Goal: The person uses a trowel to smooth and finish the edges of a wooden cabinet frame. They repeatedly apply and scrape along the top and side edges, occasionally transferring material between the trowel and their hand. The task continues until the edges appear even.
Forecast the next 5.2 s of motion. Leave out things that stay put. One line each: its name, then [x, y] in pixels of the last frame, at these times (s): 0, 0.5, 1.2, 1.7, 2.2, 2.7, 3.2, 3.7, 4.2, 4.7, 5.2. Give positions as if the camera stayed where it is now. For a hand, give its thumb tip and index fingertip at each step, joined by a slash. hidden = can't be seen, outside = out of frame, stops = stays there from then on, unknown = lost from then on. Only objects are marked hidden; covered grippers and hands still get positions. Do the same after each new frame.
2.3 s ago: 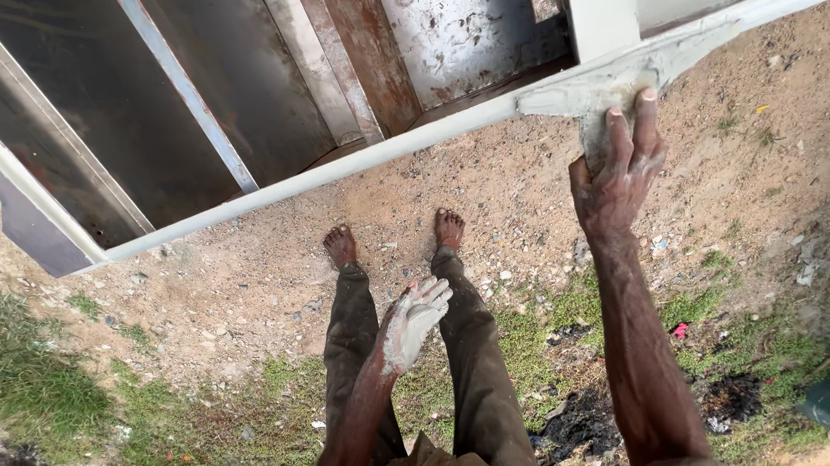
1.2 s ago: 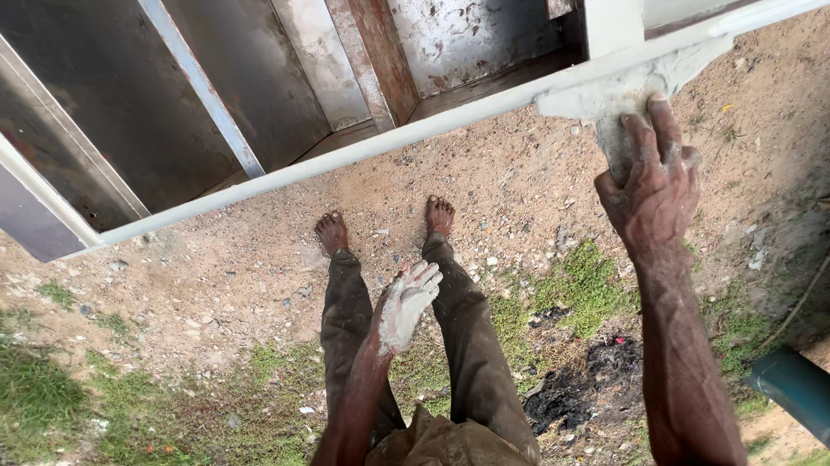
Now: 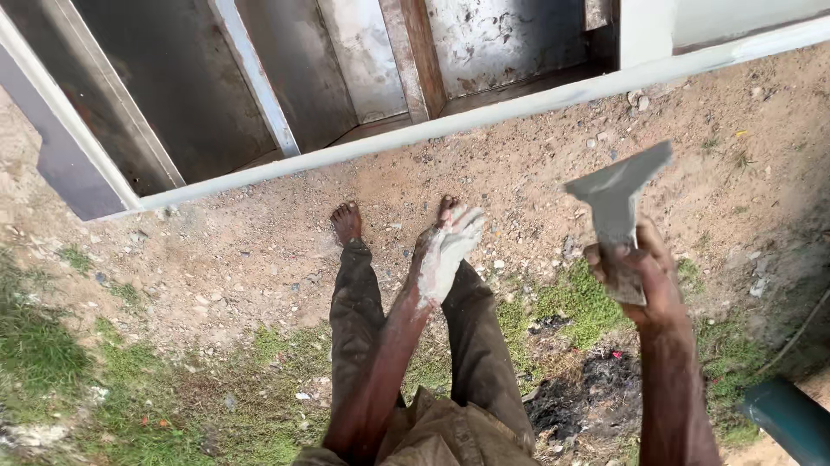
wide putty-coated scraper trowel: [615, 201] [505, 292] [486, 159] [686, 242] [727, 199] [828, 101] [697, 111] [765, 231] [662, 296] [731, 104] [730, 109]
left hand: [441, 216]/[470, 204] [421, 235]/[472, 197] [364, 295]/[402, 269] [469, 253]/[535, 240] [465, 188]/[538, 160] [444, 214]/[490, 198] [486, 232]/[523, 205] [554, 183]/[645, 150] [615, 128]/[672, 151] [493, 242]/[505, 237] [491, 250]/[505, 251]
right hand: [608, 257]/[608, 213] [532, 357]/[521, 302] [539, 207]/[500, 159] [723, 319]/[647, 282] [717, 232]/[716, 191] outside [801, 145]/[727, 98] outside/[765, 243] [713, 342]/[674, 280] [690, 157]/[734, 129] [687, 157]/[733, 130]

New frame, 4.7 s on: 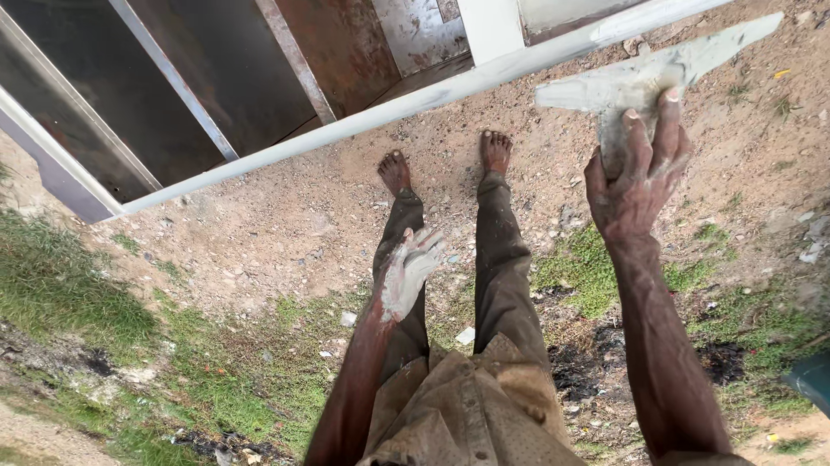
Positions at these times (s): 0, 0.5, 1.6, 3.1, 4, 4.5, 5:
wide putty-coated scraper trowel: [638, 88] [646, 90] [626, 46] [693, 98] [697, 42] [730, 29] [728, 13]
left hand: [404, 236]/[430, 226] [411, 241]/[437, 238] [408, 233]/[436, 221] [423, 219]/[451, 205] [452, 218]/[480, 216] [462, 213]/[487, 205] [446, 210]/[473, 202]
right hand: [605, 145]/[633, 118] [610, 143]/[640, 117] [617, 137]/[638, 74] [667, 175]/[695, 129] [662, 113]/[698, 71] [699, 133]/[734, 74] [699, 127]/[736, 43]

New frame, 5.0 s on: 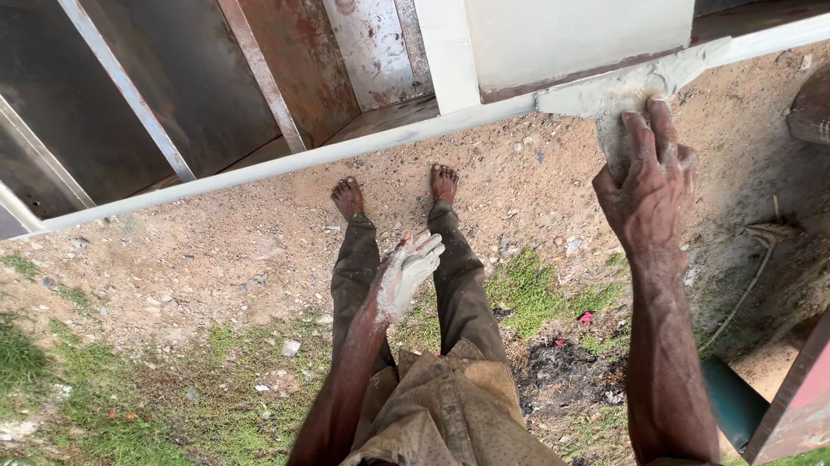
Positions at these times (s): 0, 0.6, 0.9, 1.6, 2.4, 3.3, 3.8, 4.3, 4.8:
wide putty-coated scraper trowel: [628, 96] [628, 106] [618, 95] [733, 146] [542, 186] [673, 132] [627, 90] [622, 161] [666, 246]
left hand: [408, 237]/[431, 230] [416, 234]/[440, 226] [411, 234]/[436, 229] [420, 225]/[447, 221] [379, 213]/[398, 187] [347, 239]/[392, 208] [340, 276]/[377, 245] [325, 255]/[385, 209] [491, 211]/[573, 167]
right hand: [612, 177]/[634, 118] [614, 182]/[638, 135] [601, 169]/[625, 113] [705, 208]/[718, 157] [542, 236]/[522, 191] [714, 210]/[697, 137] [683, 124]/[621, 94] [707, 237]/[616, 198] [687, 313]/[660, 248]

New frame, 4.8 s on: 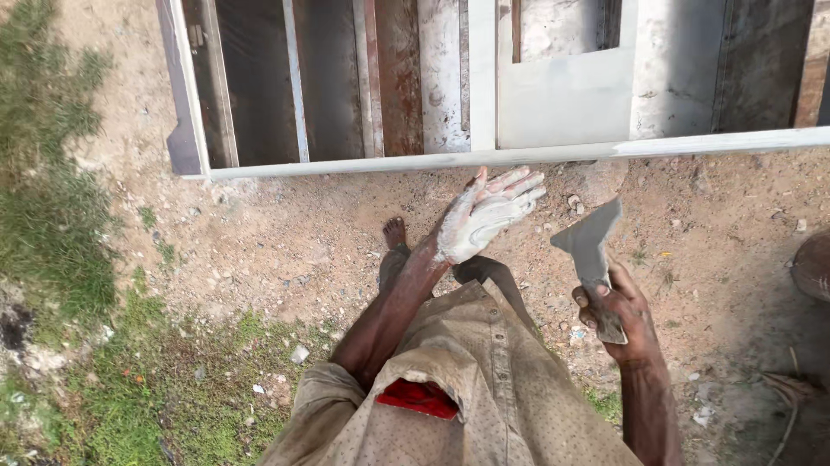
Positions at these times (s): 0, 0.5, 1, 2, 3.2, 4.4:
wide putty-coated scraper trowel: [590, 249] [569, 258] [554, 229] [632, 200] [628, 204] [612, 229]
left hand: [474, 168]/[527, 171] [571, 133]/[600, 161] [518, 162]/[567, 164] [488, 216]/[508, 224] [467, 242]/[486, 244] [468, 227]/[490, 232]
right hand: [597, 291]/[591, 256] [641, 299]/[580, 255] [536, 295]/[561, 244] [607, 242]/[640, 212] [604, 246]/[624, 214] [609, 262]/[619, 231]

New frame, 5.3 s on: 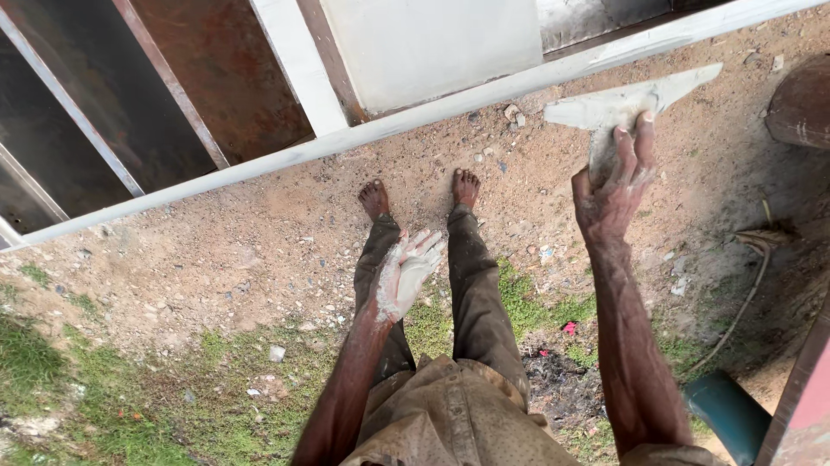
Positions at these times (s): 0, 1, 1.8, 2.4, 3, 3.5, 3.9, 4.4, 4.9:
wide putty-coated scraper trowel: [622, 110] [627, 69] [619, 82] [617, 67] [529, 214] [615, 123] [608, 72] [577, 177] [503, 285]
left hand: [401, 235]/[431, 228] [397, 223]/[430, 217] [416, 217]/[448, 210] [403, 216]/[436, 207] [479, 159]/[521, 147] [404, 185]/[447, 168] [359, 238]/[395, 225] [364, 219]/[404, 206] [478, 128]/[533, 146]
right hand: [595, 162]/[626, 125] [619, 150]/[635, 87] [607, 162]/[631, 107] [604, 151]/[627, 92] [532, 282]/[541, 232] [595, 200]/[624, 144] [597, 153]/[615, 89] [568, 214]/[578, 169] [529, 331]/[514, 278]

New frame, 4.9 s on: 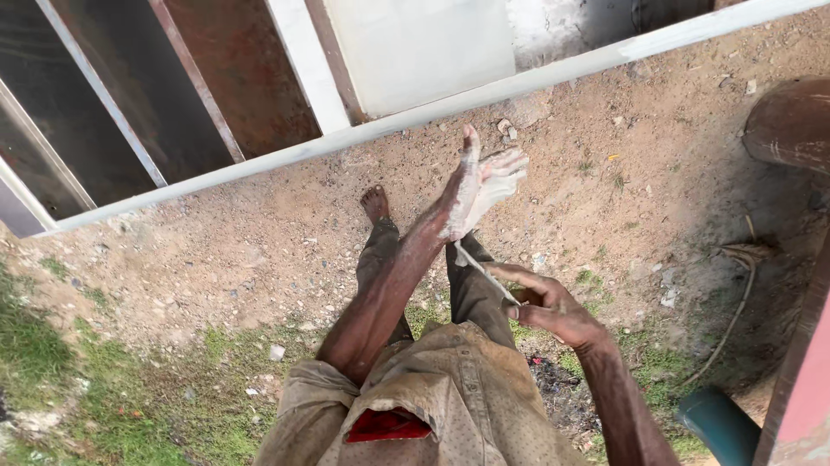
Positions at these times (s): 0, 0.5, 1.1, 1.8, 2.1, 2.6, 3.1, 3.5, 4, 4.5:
wide putty-coated scraper trowel: [486, 273] [627, 97] [635, 96] [648, 68] [645, 64] [660, 93] [643, 75] [654, 77] [600, 157] [813, 59]
left hand: [463, 131]/[515, 150] [433, 218]/[446, 212] [442, 227]/[458, 216] [445, 214]/[469, 210] [427, 216]/[450, 213] [432, 206]/[455, 199] [427, 206]/[446, 195] [433, 195]/[457, 191] [425, 201]/[440, 185] [439, 194]/[455, 179]
right hand: [508, 313]/[497, 268] [599, 151]/[631, 113] [601, 153]/[634, 118] [631, 156]/[652, 96] [634, 145]/[653, 80] [641, 160]/[662, 113] [631, 162]/[647, 111] [636, 154]/[662, 100] [609, 199]/[613, 169] [782, 120]/[780, 73]

